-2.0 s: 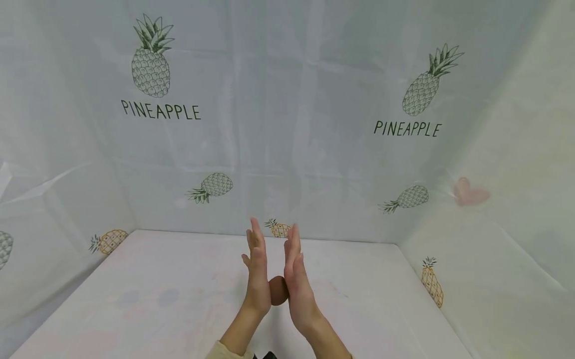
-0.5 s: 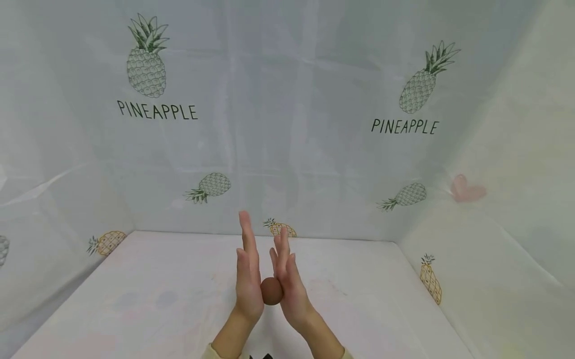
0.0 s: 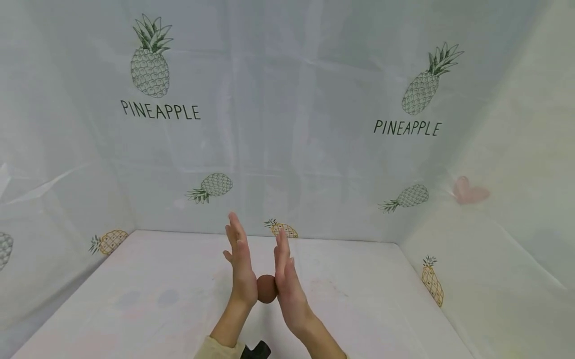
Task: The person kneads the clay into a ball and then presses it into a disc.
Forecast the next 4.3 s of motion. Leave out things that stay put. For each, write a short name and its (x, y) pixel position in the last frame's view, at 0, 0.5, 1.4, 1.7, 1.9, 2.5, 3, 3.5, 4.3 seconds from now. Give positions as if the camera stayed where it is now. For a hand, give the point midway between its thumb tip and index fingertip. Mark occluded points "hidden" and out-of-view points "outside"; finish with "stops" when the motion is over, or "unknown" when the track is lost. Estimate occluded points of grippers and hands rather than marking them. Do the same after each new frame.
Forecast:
brown clay ball: (267, 288) (286, 289) (304, 292) (296, 292) (284, 291) (265, 290) (285, 289) (297, 290) (277, 289)
left hand: (235, 229) (267, 240) (289, 252) (278, 248) (263, 240) (234, 228) (265, 240) (281, 246) (254, 234)
right hand: (288, 243) (308, 236) (327, 228) (313, 233) (300, 238) (285, 245) (305, 237) (316, 232) (298, 241)

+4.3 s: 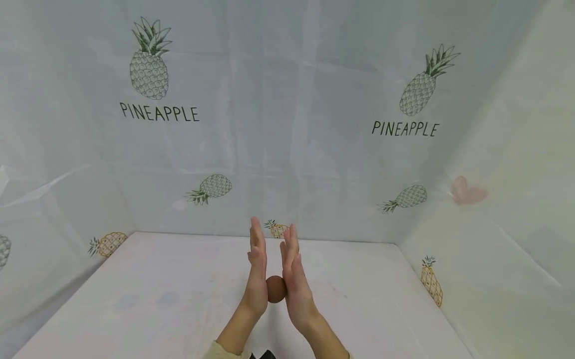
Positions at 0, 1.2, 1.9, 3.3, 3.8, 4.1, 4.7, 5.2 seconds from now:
brown clay ball: (276, 289) (280, 287) (276, 288) (281, 286) (290, 289) (276, 289) (292, 289) (279, 289)
left hand: (253, 235) (256, 236) (251, 235) (258, 237) (271, 243) (253, 234) (274, 245) (256, 238)
right hand: (297, 241) (304, 238) (299, 241) (307, 237) (313, 234) (298, 240) (317, 233) (300, 240)

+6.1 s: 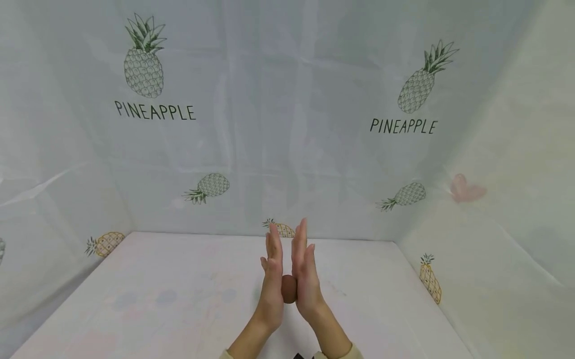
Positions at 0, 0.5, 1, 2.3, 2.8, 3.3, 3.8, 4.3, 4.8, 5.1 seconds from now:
brown clay ball: (289, 289) (276, 288) (282, 287) (277, 287) (292, 288) (273, 287) (288, 287) (286, 287) (278, 286) (286, 286)
left hand: (270, 243) (252, 236) (261, 240) (253, 236) (271, 244) (249, 235) (268, 242) (267, 242) (255, 237) (267, 242)
right hand: (309, 233) (298, 240) (306, 235) (300, 238) (315, 232) (294, 241) (315, 233) (306, 236) (301, 238) (311, 234)

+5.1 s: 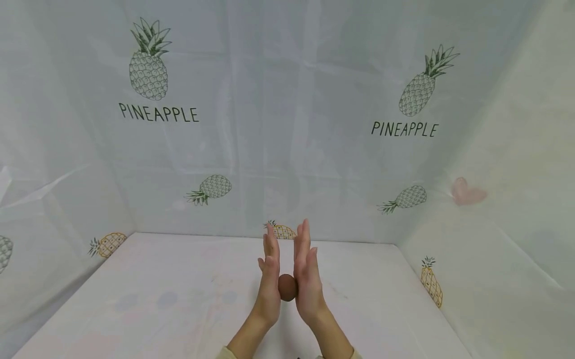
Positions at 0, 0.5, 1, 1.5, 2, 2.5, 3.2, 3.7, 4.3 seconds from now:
brown clay ball: (287, 287) (281, 288) (284, 286) (286, 289) (281, 287) (296, 290) (275, 288) (290, 290) (274, 291)
left hand: (268, 243) (258, 239) (264, 242) (266, 243) (260, 240) (279, 249) (252, 236) (273, 246) (249, 236)
right hand: (312, 235) (299, 239) (308, 236) (307, 237) (306, 238) (318, 233) (296, 241) (310, 235) (290, 244)

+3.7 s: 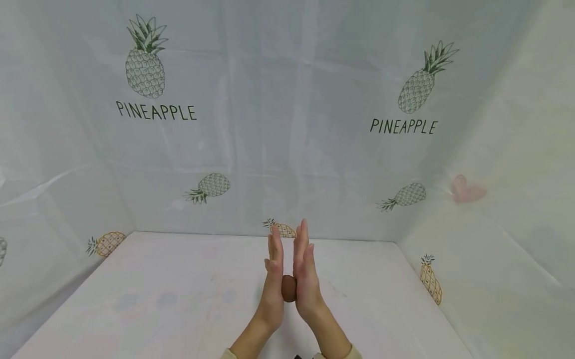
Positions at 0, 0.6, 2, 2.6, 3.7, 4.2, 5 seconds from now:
brown clay ball: (288, 288) (272, 290) (285, 290) (270, 288) (293, 291) (279, 290) (295, 291)
left hand: (271, 245) (248, 235) (266, 245) (243, 234) (274, 248) (257, 239) (282, 250)
right hand: (309, 234) (289, 243) (305, 236) (293, 242) (314, 232) (294, 240) (315, 232)

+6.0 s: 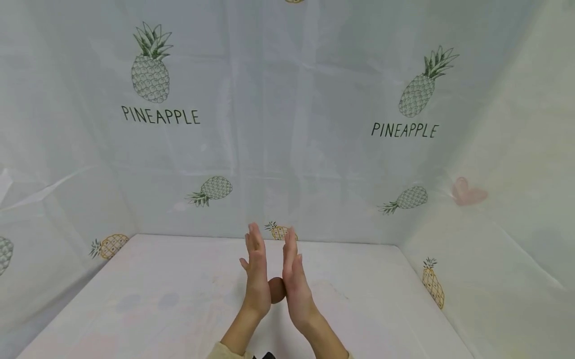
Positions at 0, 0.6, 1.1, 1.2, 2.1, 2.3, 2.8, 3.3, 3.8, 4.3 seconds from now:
brown clay ball: (277, 290) (293, 292) (284, 291) (280, 292) (289, 289) (289, 290) (284, 290) stops
left hand: (255, 239) (278, 249) (263, 245) (259, 243) (272, 250) (269, 250) (263, 246) stops
right hand: (297, 242) (314, 235) (297, 241) (294, 243) (307, 237) (304, 237) (300, 239) stops

